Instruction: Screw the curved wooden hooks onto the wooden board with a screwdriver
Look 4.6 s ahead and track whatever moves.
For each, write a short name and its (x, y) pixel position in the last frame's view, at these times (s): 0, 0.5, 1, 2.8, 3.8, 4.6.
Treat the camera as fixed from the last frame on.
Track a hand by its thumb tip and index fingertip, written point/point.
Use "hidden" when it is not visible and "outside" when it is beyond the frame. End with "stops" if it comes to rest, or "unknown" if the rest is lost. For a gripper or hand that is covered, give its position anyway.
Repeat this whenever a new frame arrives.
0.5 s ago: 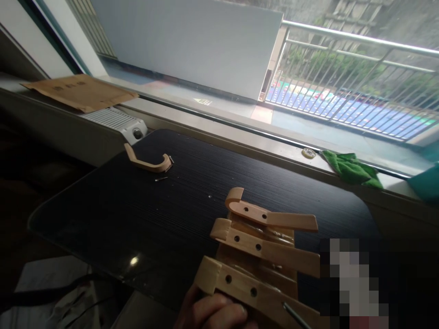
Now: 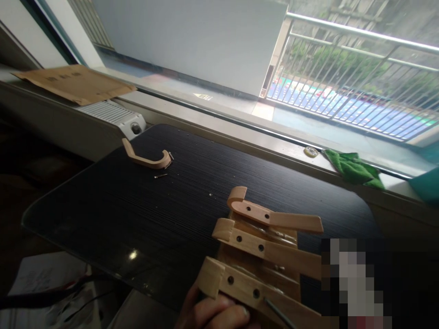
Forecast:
black-handled screwdriver: hidden (281, 316) (272, 307) hidden (268, 305) (273, 323)

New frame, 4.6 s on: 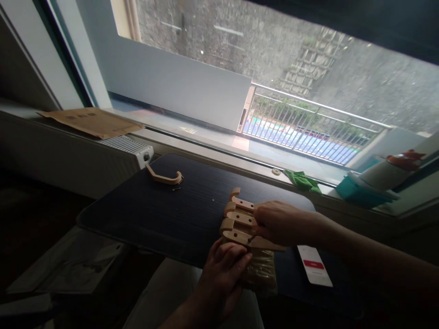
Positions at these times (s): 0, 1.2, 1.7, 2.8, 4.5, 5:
left hand: (237, 277)/(255, 258) (236, 278)/(255, 258) (234, 279)/(253, 258) (235, 277)/(251, 258) (203, 229)/(206, 210) (182, 186)/(179, 181)

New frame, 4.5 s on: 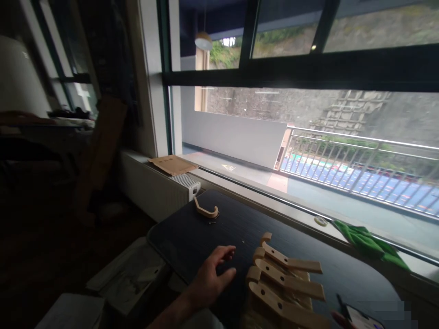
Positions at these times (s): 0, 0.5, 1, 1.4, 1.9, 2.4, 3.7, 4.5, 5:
black-handled screwdriver: hidden hidden (334, 318) (332, 319) (333, 319) (332, 321) (342, 323) (306, 310) (302, 304)
small metal screw: (213, 222) hidden hidden hidden hidden (276, 286) hidden hidden hidden
left hand: (232, 268)/(237, 248) (219, 219)/(217, 214) (237, 232)/(242, 231) (272, 277)/(273, 286) (271, 288)/(269, 295) (267, 282)/(272, 289) (271, 285)/(271, 297) (263, 285)/(283, 279) (263, 286)/(282, 277)

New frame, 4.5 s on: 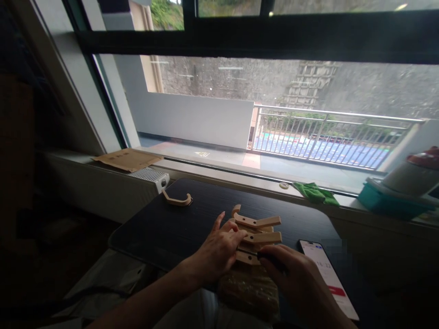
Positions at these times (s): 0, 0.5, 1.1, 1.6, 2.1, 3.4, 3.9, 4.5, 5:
black-handled screwdriver: (266, 258) (263, 255) (248, 246) (237, 238) (236, 238) (240, 234) (238, 235) (236, 240) (238, 239)
left hand: (233, 251)/(250, 240) (233, 252)/(249, 240) (224, 254)/(226, 233) (236, 254)/(235, 243) (234, 260)/(235, 245) (237, 254)/(235, 248) stops
right hand: (265, 261)/(258, 255) (260, 256)/(252, 255) (255, 247)/(252, 252) (243, 241)/(244, 245) (240, 241)/(237, 246) (239, 239)/(250, 236) (241, 243)/(250, 241) (243, 240)/(247, 243) (244, 238)/(245, 240)

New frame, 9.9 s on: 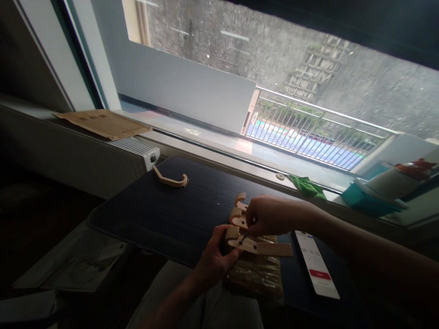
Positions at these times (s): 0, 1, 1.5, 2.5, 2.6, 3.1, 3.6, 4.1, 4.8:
right hand: (249, 234)/(257, 234) (252, 226)/(261, 235) (258, 228)/(253, 231) (260, 233)/(262, 238) (259, 234)/(259, 237) (259, 236)/(255, 229) (257, 223)/(254, 229) (265, 232)/(257, 227) (251, 225)/(265, 235)

